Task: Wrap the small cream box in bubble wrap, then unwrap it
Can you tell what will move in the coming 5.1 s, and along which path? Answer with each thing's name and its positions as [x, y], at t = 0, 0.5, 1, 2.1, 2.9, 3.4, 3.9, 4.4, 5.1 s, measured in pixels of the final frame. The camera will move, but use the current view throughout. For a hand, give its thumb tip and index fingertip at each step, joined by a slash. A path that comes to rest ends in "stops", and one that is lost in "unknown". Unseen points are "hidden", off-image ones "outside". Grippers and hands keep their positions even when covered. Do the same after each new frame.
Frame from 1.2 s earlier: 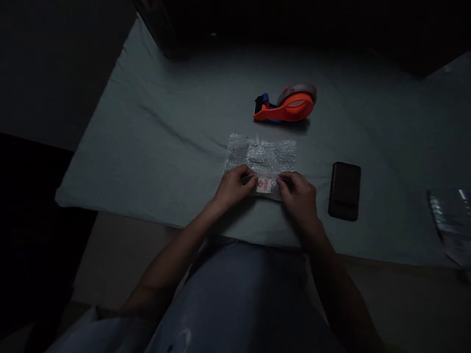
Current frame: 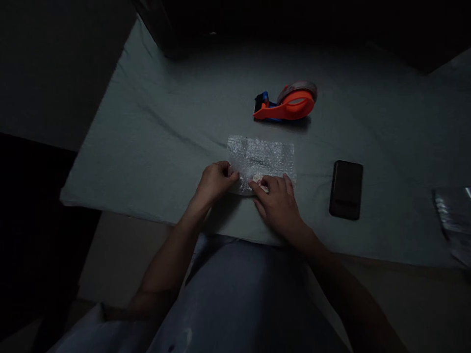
clear bubble wrap sheet: [261, 166] [273, 166] [272, 166] [262, 165] [262, 165] [260, 165] [263, 163] [261, 160] [261, 169]
left hand: [237, 173]/[230, 179] [259, 164]/[263, 160] [262, 189]/[264, 186] [262, 194]/[268, 172] [259, 194]/[271, 178] [266, 200]/[273, 179] [262, 177]/[270, 165] [253, 153]/[256, 157] [260, 147]/[256, 149]
right hand: [257, 198]/[250, 183] [260, 204]/[258, 180] [272, 199]/[271, 184] [264, 197]/[269, 174] [270, 163]/[270, 168] [268, 162]/[257, 165] [269, 156]/[268, 149] [255, 174]/[256, 158] [258, 184]/[259, 162]

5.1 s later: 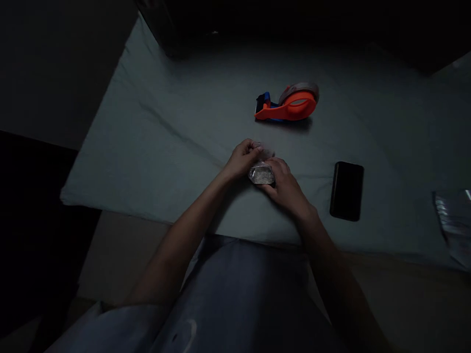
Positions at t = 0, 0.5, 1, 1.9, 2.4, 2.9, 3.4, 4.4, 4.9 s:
small cream box with red logo: hidden [266, 201] [264, 210] [263, 199] [262, 189] [258, 188] [257, 193] [263, 192] [258, 185]
clear bubble wrap sheet: [262, 170] [266, 198] [263, 206] [263, 195] [262, 187] [256, 187] [255, 191] [264, 175] [259, 177]
left hand: [261, 148]/[257, 150] [272, 203]/[270, 182] [267, 223]/[264, 195] [267, 207]/[269, 183] [251, 194]/[259, 166] [260, 203]/[260, 176] [252, 202]/[262, 173] [255, 200]/[259, 190] [230, 186]/[226, 168]
right hand: [258, 185]/[260, 163] [264, 212]/[271, 194] [270, 217]/[272, 200] [276, 218]/[270, 207] [293, 205]/[292, 193] [265, 195]/[262, 187] [269, 192]/[261, 189] [268, 198]/[266, 189] [286, 191]/[293, 178]

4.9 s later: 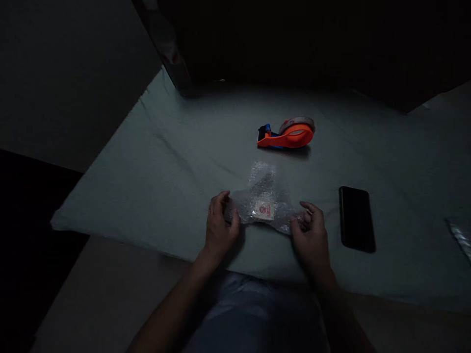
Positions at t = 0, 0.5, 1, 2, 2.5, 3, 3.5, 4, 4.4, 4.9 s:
small cream box with red logo: [263, 210] [263, 210] [263, 210] [313, 208] [315, 205] [266, 210] stops
clear bubble wrap sheet: [263, 201] [264, 197] [261, 208] [257, 206] [261, 207] [262, 208] [265, 208] [270, 194] stops
left hand: [234, 210]/[231, 191] [226, 216]/[235, 194] [245, 234]/[243, 236] [264, 259]/[278, 245] [271, 262]/[282, 248] [275, 266]/[286, 244] [263, 254]/[274, 241] [255, 202]/[255, 205] [256, 199]/[253, 201] [233, 202]/[232, 207]
right hand: [293, 216]/[299, 202] [283, 216]/[289, 210] [287, 242]/[288, 247] [312, 219]/[321, 207] [316, 219]/[321, 214] [274, 219]/[270, 216] [274, 252]/[279, 234] [289, 208]/[289, 214] [268, 223]/[263, 209] [263, 224]/[256, 205]

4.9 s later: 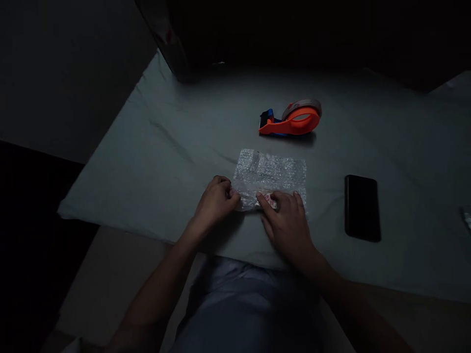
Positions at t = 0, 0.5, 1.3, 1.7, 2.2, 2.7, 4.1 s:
clear bubble wrap sheet: [270, 181] [273, 182] [283, 183] [284, 186] [284, 186] [271, 178] [269, 183]
left hand: [235, 192]/[233, 197] [241, 192]/[241, 191] [260, 196]/[264, 194] [264, 200]/[269, 197] [265, 199]/[270, 195] [266, 201]/[268, 197] [267, 180]/[281, 161]
right hand: [265, 214]/[258, 195] [264, 213]/[257, 195] [267, 219]/[265, 200] [286, 218]/[285, 200] [296, 203]/[305, 191] [276, 200]/[278, 184] [268, 209]/[261, 205]

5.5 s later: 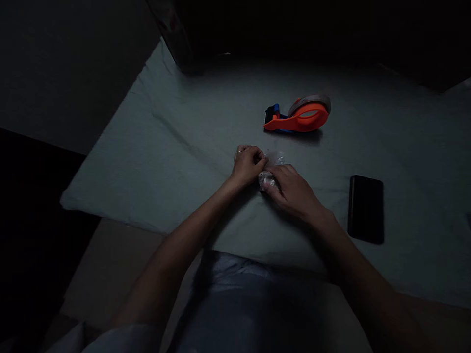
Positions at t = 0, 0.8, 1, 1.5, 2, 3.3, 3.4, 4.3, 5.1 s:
small cream box with red logo: hidden [272, 211] [271, 216] [269, 226] [269, 225] [266, 196] [266, 196] [276, 218] [270, 207]
clear bubble wrap sheet: [271, 171] [271, 201] [269, 205] [272, 216] [269, 219] [266, 193] [266, 193] [271, 214] [271, 178]
left hand: [264, 159]/[263, 160] [269, 192]/[275, 189] [273, 208]/[274, 196] [274, 216]/[278, 205] [273, 212]/[277, 210] [255, 205]/[261, 170] [253, 206]/[255, 168] [268, 227]/[274, 197] [267, 201]/[272, 187]
right hand: [264, 185]/[262, 174] [278, 217]/[267, 198] [271, 221]/[267, 202] [284, 205]/[288, 182] [281, 217]/[271, 216] [293, 227]/[287, 213] [292, 223]/[287, 209] [290, 208]/[281, 207] [273, 198]/[278, 198]

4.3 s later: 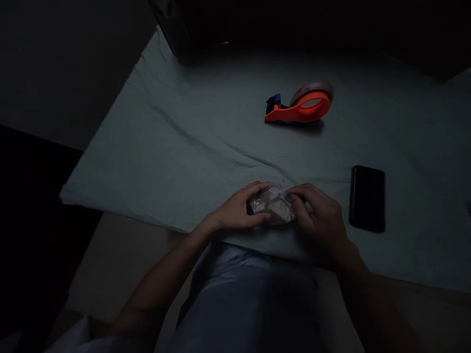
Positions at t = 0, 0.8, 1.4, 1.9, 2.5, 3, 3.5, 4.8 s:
small cream box with red logo: [278, 208] [272, 197] [268, 190] [267, 190] [267, 190] [267, 190] [322, 184] [272, 185]
clear bubble wrap sheet: [274, 204] [273, 169] [274, 175] [272, 176] [272, 193] [269, 195] [264, 190] [264, 189]
left hand: [271, 217]/[277, 187] [270, 192]/[274, 177] [252, 192]/[272, 174] [249, 177]/[244, 169] [238, 228]/[248, 213] [266, 241]/[283, 230] [271, 237]/[283, 226] [273, 236]/[284, 223]
right hand: [293, 198]/[284, 197] [275, 188]/[280, 188] [296, 200]/[288, 175] [291, 193]/[295, 185] [294, 239]/[295, 237] [286, 207]/[288, 204] [320, 197]/[327, 191] [276, 233]/[276, 212]

